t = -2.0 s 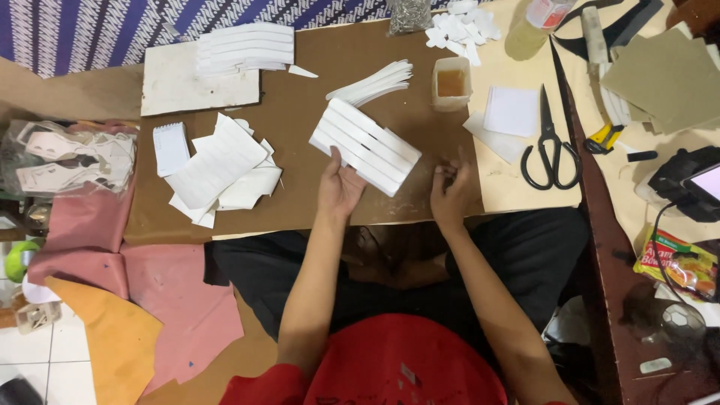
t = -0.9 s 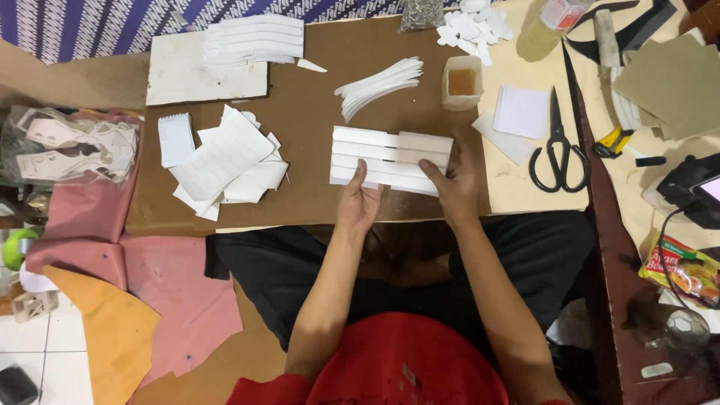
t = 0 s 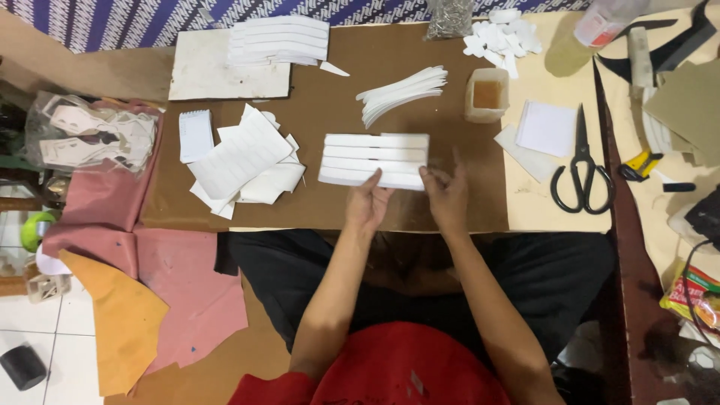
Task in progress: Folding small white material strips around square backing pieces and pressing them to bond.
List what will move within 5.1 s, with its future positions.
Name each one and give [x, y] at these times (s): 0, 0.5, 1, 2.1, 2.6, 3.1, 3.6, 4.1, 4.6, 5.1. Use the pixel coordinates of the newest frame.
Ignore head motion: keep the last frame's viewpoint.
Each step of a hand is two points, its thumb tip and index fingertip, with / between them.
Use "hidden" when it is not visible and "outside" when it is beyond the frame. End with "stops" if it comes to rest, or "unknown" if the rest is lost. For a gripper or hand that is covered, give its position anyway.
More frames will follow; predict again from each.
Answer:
panel of joined white strips: [375, 160] [284, 49] [282, 33] stops
white square backing piece: hidden hidden hidden [544, 119] [452, 163] [445, 186] [454, 184] [451, 185] [457, 175] [438, 178]
white square backing piece: [546, 129] [546, 129] [546, 129] [543, 119] [453, 164] [446, 186] [454, 184] [452, 185] [457, 175] [440, 178]
left hand: [379, 172]/[367, 153] [291, 62]/[283, 51] [366, 122]/[366, 132] [426, 152]/[439, 167] [437, 167]/[441, 165] [428, 179]/[429, 167] [447, 197]/[443, 185] [446, 198]/[445, 189] [441, 191]/[440, 185] [449, 194]/[448, 190]
right hand: [422, 169]/[456, 152] [434, 169]/[448, 156] [435, 174]/[448, 164] [519, 133]/[587, 107] [438, 194]/[496, 154] [447, 204]/[478, 163] [451, 194]/[509, 161] [457, 192]/[488, 167] [453, 194]/[483, 167] [457, 196]/[474, 178]

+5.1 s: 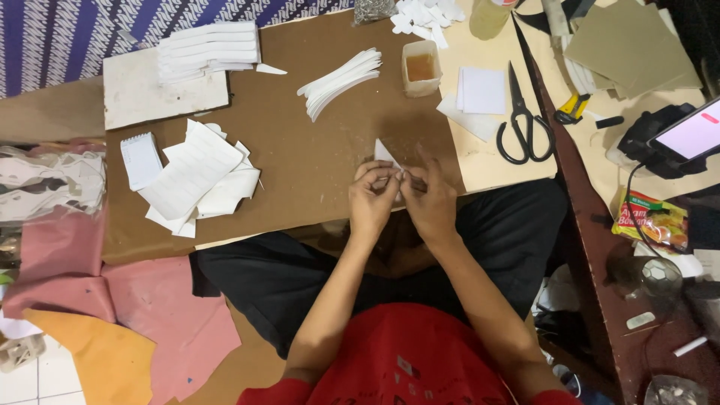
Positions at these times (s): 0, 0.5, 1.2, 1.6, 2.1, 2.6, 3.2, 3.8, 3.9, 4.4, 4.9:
white square backing piece: [386, 161] [403, 157] [398, 187] [387, 170] [387, 178] [394, 175] [375, 159] [292, 153] [315, 143] [360, 179] [372, 172]
white square backing piece: [388, 161] [408, 153] [400, 187] [411, 169] [392, 178] [399, 175] [417, 164] [497, 177] [491, 173] [503, 134] [501, 137]
left hand: [399, 174]/[399, 170] [381, 171]/[381, 165] [391, 173]/[395, 184] [372, 162]/[376, 170] [383, 152]/[393, 151] [389, 166]/[397, 170] [354, 148]/[359, 155] [266, 155]/[275, 156] [293, 141]/[291, 139] [366, 194]/[375, 188] [356, 194]/[360, 185]
right hand: [406, 175]/[418, 154] [410, 172]/[429, 148] [393, 169]/[407, 146] [425, 153]/[440, 138] [400, 167]/[414, 142] [392, 152]/[412, 125] [440, 144]/[449, 131] [527, 161]/[555, 159] [520, 155]/[547, 143] [513, 161]/[513, 148] [461, 161]/[477, 136]

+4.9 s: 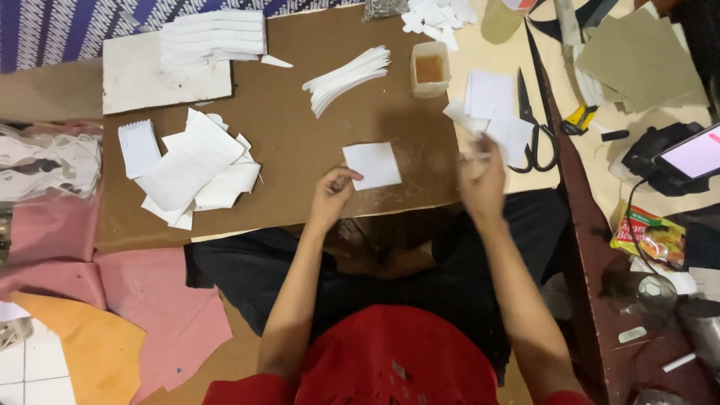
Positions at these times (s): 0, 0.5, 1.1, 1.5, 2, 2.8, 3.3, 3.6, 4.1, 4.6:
white square backing piece: [372, 165] [385, 175] [391, 176] [382, 162] [394, 169] stops
left hand: [355, 187]/[359, 178] [357, 165]/[357, 167] [367, 162]/[366, 164] [349, 163]/[351, 168] [380, 167]/[375, 172] [396, 198]/[387, 151] [376, 187]/[364, 151] [366, 175]/[361, 150] [368, 174]/[359, 157] [354, 170]/[359, 157]
right hand: [462, 160]/[480, 135] [399, 168]/[412, 146] [404, 159]/[409, 140] [396, 169]/[405, 141] [416, 123]/[432, 93] [420, 65]/[428, 63] [434, 80]/[441, 78] [402, 124]/[412, 126] [384, 159]/[376, 159] [386, 160]/[378, 161]

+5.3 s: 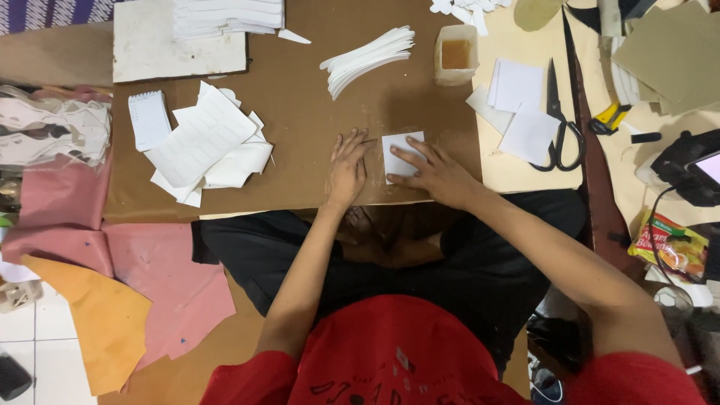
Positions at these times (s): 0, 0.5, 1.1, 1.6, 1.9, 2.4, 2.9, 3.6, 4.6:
right hand: [417, 174]/[395, 179] [416, 172]/[393, 173] [420, 184]/[393, 185] [443, 55]/[460, 33] [449, 47]/[457, 46] [462, 80]/[467, 97] [425, 153]/[414, 135] [429, 150]/[418, 130] [435, 162]/[420, 148]

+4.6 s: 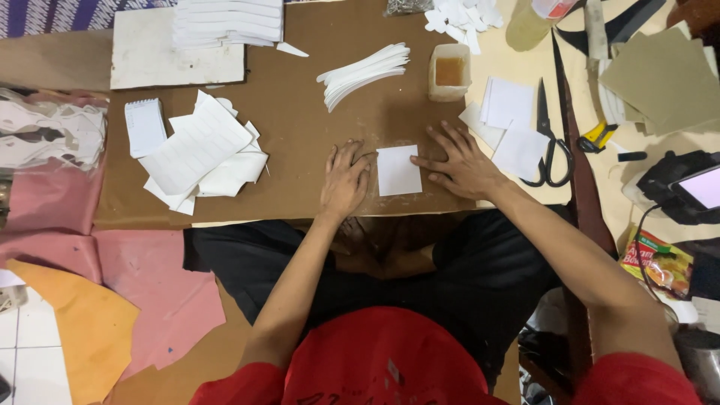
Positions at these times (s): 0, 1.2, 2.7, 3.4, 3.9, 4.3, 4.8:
right hand: [429, 177]/[415, 162] [427, 193]/[411, 182] [421, 182]/[410, 160] [438, 130]/[446, 111] [440, 67]/[454, 71] [453, 81]/[458, 82] [411, 159]/[398, 152]

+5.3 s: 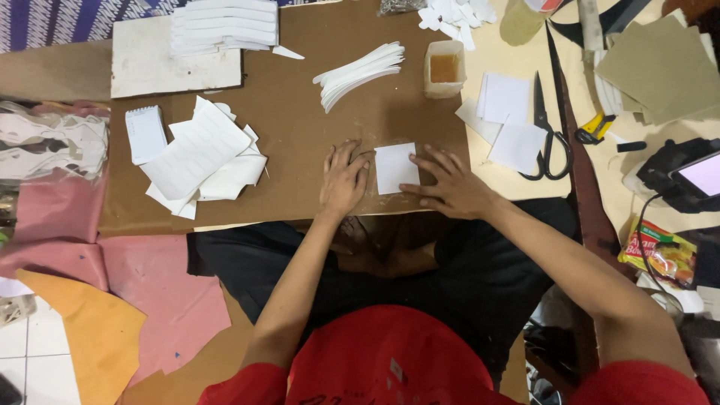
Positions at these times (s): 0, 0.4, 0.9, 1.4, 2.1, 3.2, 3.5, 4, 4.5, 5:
left hand: [366, 165]/[372, 157] [365, 167]/[372, 158] [366, 166]/[373, 157] [365, 166]/[371, 159] [361, 164]/[367, 155] [362, 166]/[367, 158] [363, 169]/[367, 158] [349, 100]/[342, 90] [346, 94]/[342, 95] [373, 109]/[372, 105]
right hand: [420, 204]/[402, 189] [414, 211]/[406, 185] [386, 211]/[395, 179] [381, 186]/[390, 158] [399, 170]/[408, 145] [401, 221]/[414, 192] [419, 177]/[426, 164] [456, 159]/[468, 129] [455, 160]/[468, 128] [459, 142]/[486, 114]

